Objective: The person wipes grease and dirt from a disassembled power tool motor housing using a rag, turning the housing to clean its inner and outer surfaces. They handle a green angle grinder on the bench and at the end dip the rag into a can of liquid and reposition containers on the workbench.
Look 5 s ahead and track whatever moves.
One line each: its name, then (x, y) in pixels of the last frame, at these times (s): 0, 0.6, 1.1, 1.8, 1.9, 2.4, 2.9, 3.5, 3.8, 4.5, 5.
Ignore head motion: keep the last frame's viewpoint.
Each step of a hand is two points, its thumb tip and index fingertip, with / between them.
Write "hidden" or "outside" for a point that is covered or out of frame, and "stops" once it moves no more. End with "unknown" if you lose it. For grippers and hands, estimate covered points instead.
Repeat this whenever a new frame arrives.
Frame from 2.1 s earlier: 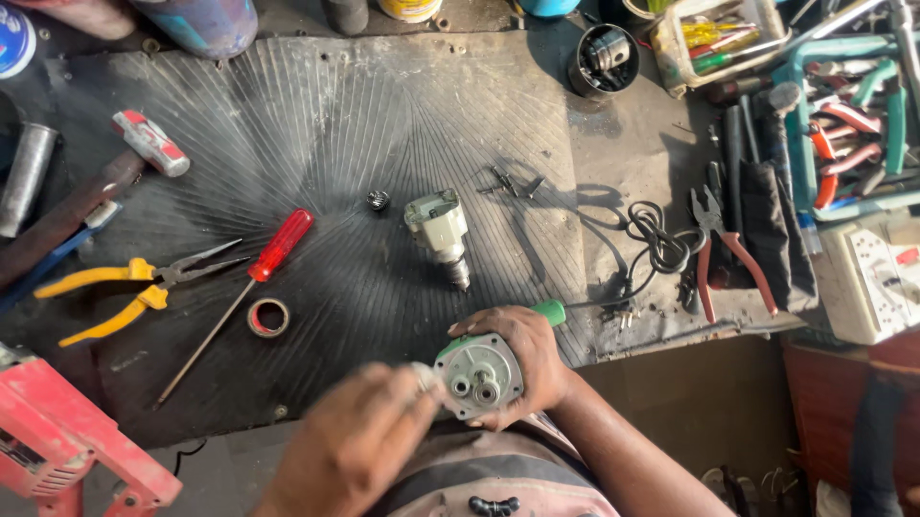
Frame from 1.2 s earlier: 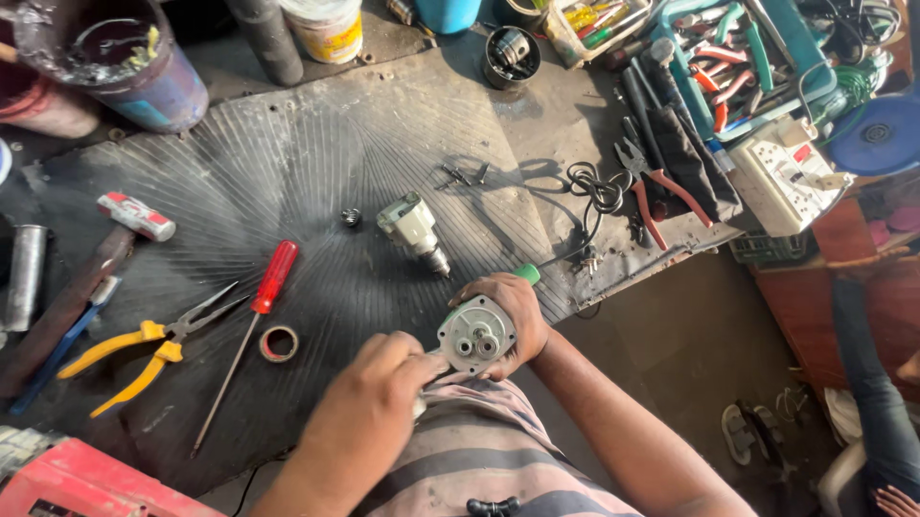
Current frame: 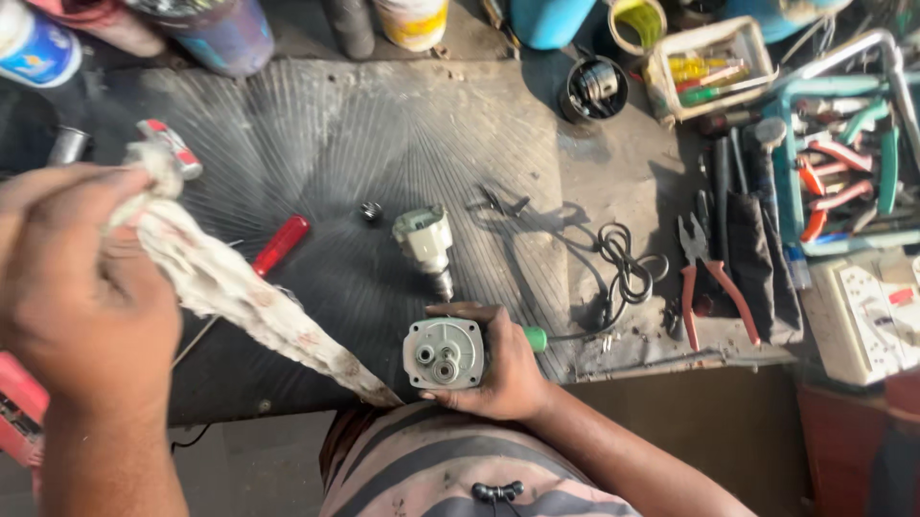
grey metal gear housing with chuck: (425, 241) (425, 241) (425, 241) (425, 241) (425, 241) (425, 241) (425, 241) (425, 241) (425, 241) (425, 241) (441, 230)
stained white rag: (230, 284) (369, 328) (368, 330) (406, 328) (404, 337) (367, 322) (309, 278) (309, 278) (309, 278) (310, 276) (295, 269)
left hand: (133, 244)/(168, 203) (398, 385)/(411, 340) (403, 377)/(408, 348) (410, 352)/(423, 326) (417, 357)/(424, 318) (373, 394)/(399, 364) (425, 388)/(437, 359) (435, 373)/(428, 362) (439, 365)/(421, 356) (283, 275)/(280, 257) (465, 240)/(396, 156)
right hand: (429, 400)/(464, 314) (433, 386)/(446, 302) (431, 386)/(446, 306) (434, 399)/(444, 317) (433, 402)/(445, 320) (426, 411)/(438, 325) (430, 406)/(439, 324) (426, 402)/(430, 317) (430, 392)/(439, 312) (429, 380)/(447, 299) (436, 399)/(446, 314)

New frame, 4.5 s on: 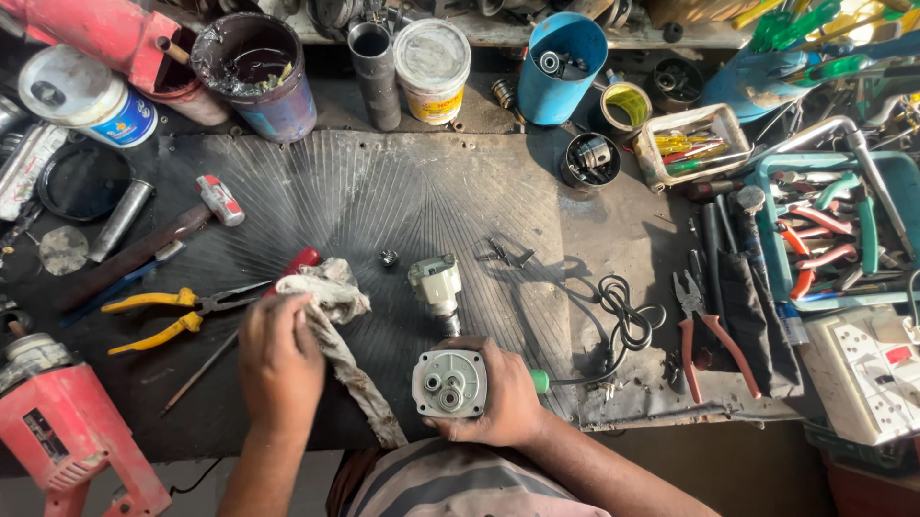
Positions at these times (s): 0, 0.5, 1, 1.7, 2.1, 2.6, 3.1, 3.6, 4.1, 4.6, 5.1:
green power tool motor body with cord: (453, 382) (453, 397) (455, 386) (453, 325) stops
grey metal gear housing with chuck: (437, 286) (451, 277) (397, 300) (460, 382) (475, 375) (465, 384) (460, 400) (481, 426) (493, 408) (475, 399) (439, 417)
stained white rag: (329, 313) (317, 305) (317, 305) (317, 305) (330, 316) (373, 341) (360, 336) (373, 347) (360, 349) (370, 367) (347, 359)
left hand: (303, 314)/(303, 297) (473, 288)/(413, 211) (423, 330)/(351, 263) (457, 430)/(417, 328) (375, 420)/(378, 402) (445, 423)/(440, 403) (418, 384)/(424, 370) (367, 373)/(362, 359) (386, 412)/(386, 379) (316, 407)/(310, 359) (314, 385)/(296, 374)
right hand: (434, 424)/(454, 344) (440, 444)/(452, 358) (442, 431)/(466, 341) (464, 438)/(457, 348) (469, 419)/(473, 344) (445, 420)/(466, 352) (450, 449)/(466, 367) (492, 480)/(467, 373) (476, 458)/(492, 366) (465, 443)/(481, 349) (469, 447)/(473, 404)

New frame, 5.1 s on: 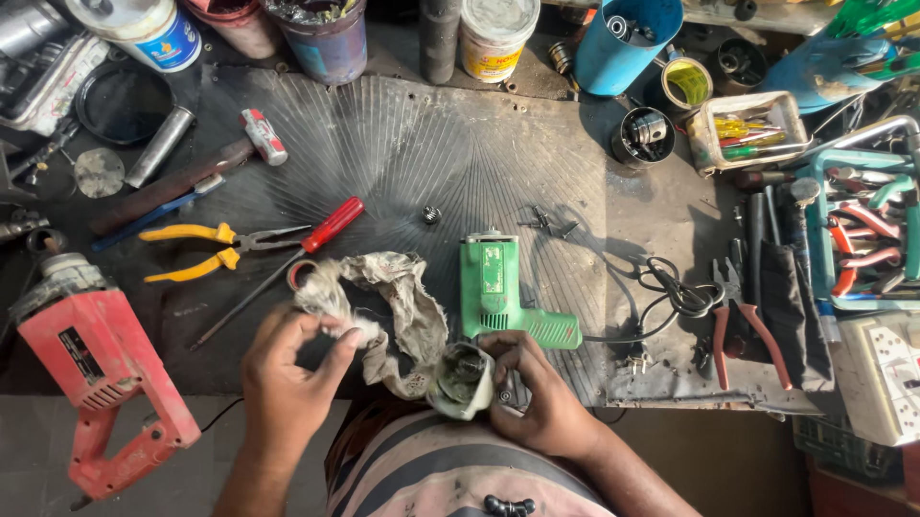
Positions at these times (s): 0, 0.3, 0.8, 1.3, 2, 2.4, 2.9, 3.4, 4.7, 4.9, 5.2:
grey metal gear housing with chuck: (466, 379) (456, 382) (468, 385) (500, 390) (481, 416) (500, 389) (505, 382) (495, 377) (503, 380) (501, 376) (502, 357)
stained white rag: (382, 312) (392, 314) (356, 301) (331, 299) (388, 294) (386, 303) stops
left hand: (346, 334)/(330, 322) (366, 340)/(359, 321) (294, 275)/(302, 276) (266, 265)/(262, 240) (361, 344)/(388, 307) (506, 461)/(474, 388) (509, 449)/(463, 389) (495, 453)/(453, 381) (502, 440)/(476, 374) (502, 436)/(471, 367) (493, 413)/(487, 324)
right hand: (490, 412)/(499, 370) (495, 394)/(491, 360) (455, 423)/(484, 357) (511, 430)/(494, 353) (471, 487)/(464, 366) (478, 446)/(485, 344) (486, 430)/(496, 324) (472, 430)/(474, 332) (488, 439)/(478, 343) (487, 436)/(479, 334) (491, 411)/(492, 316)

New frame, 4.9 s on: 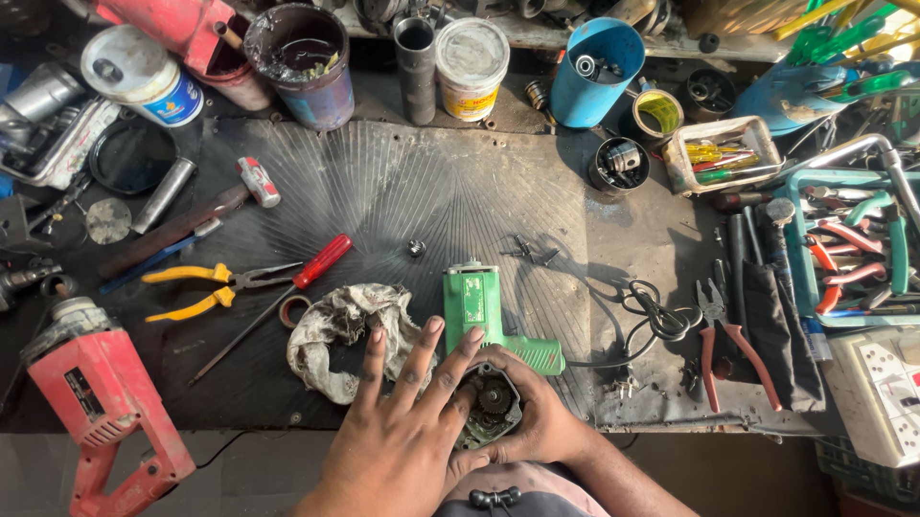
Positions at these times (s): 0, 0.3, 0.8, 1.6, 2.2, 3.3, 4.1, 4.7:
grey metal gear housing with chuck: (489, 404) (492, 384) (486, 381) (503, 401) (496, 400) (502, 443) (515, 429) (524, 432)
left hand: (488, 464)/(457, 395) (476, 441)/(468, 352) (204, 58)/(305, 40) (256, 116)/(347, 92) (479, 457)/(475, 388) (482, 511)/(465, 457) (500, 514)/(494, 449) (517, 504)/(535, 449)
right hand: (475, 465)/(467, 362) (480, 439)/(481, 343) (480, 434)/(479, 346) (501, 460)/(487, 357) (486, 458)/(481, 357) (489, 488)/(477, 394) (485, 465)/(484, 392) (496, 453)/(497, 384)

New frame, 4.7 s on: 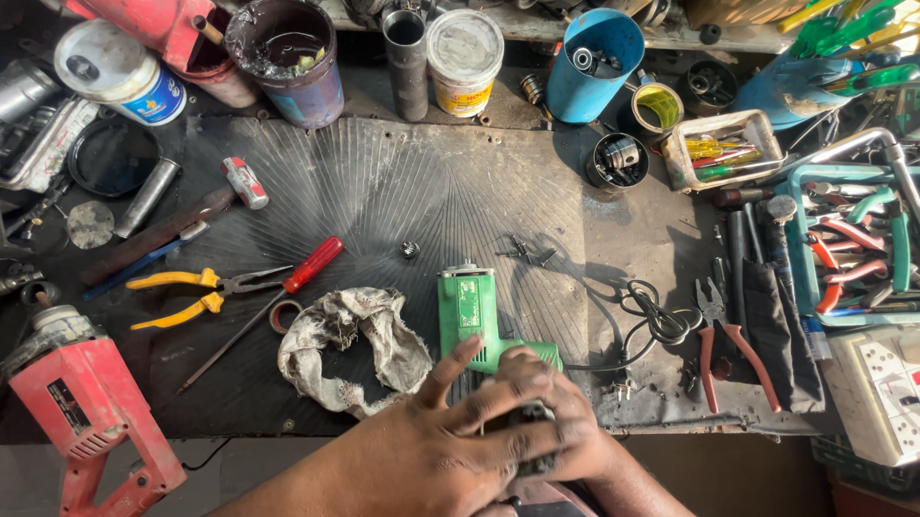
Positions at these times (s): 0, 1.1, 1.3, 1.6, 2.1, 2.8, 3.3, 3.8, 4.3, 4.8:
grey metal gear housing with chuck: (520, 439) (509, 385) (504, 388) (510, 385) (558, 297) (559, 297) (559, 297) (559, 297) (559, 297) (551, 290)
stained white rag: (352, 348) (352, 348) (352, 348) (352, 348) (352, 348) (353, 358) (406, 422) outside (249, 484) (305, 371)
left hand: (514, 514)/(532, 456) (239, 140)/(333, 115) (200, 96)/(299, 53) (213, 128)/(305, 63) (386, 324)/(362, 253) (406, 376)/(396, 353) (440, 409)/(438, 372) (376, 513)/(420, 455) (303, 375)/(332, 359) (324, 348)/(328, 318)
right hand: (492, 458)/(493, 389) (491, 436)/(501, 342) (489, 440)/(498, 347) (497, 438)/(503, 343) (535, 327)/(578, 270) (500, 354)/(526, 297) (488, 320)/(445, 319) (615, 369)/(539, 475) (356, 507)/(333, 421) (543, 316)/(565, 254)

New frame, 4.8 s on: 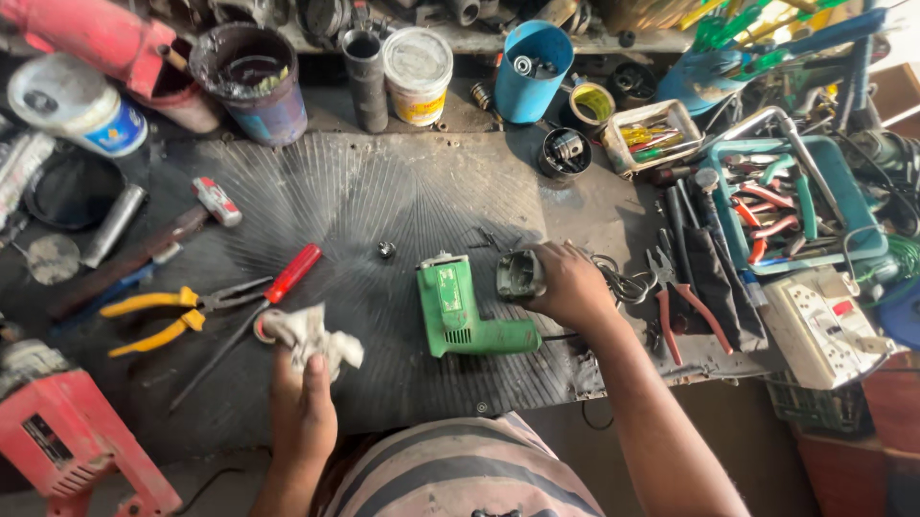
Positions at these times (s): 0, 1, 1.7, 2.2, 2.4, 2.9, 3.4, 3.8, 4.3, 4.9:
grey metal gear housing with chuck: (522, 276) (480, 393) (463, 381) (458, 385) (452, 387) (486, 379) (497, 362) (492, 365) (486, 373) (493, 373)
stained white rag: (313, 342) (344, 347) (436, 335) (434, 349) (416, 395) (429, 274) (367, 304) (397, 309) (396, 310) (398, 321)
left hand: (313, 355)/(311, 329) (334, 367)/(335, 342) (441, 373)/(437, 350) (425, 379)/(415, 357) (421, 382)/(412, 363) (369, 327)/(350, 326) (282, 324)/(284, 289) (331, 332)/(320, 323) (341, 365)/(340, 360) (455, 415)/(446, 383)
right hand: (518, 303)/(530, 243) (476, 451)/(472, 371) (460, 440)/(452, 359) (462, 437)/(449, 350) (452, 436)/(442, 352) (484, 443)/(471, 344) (483, 421)/(480, 326) (481, 424)/(475, 332) (477, 432)/(472, 338) (473, 414)/(474, 331)

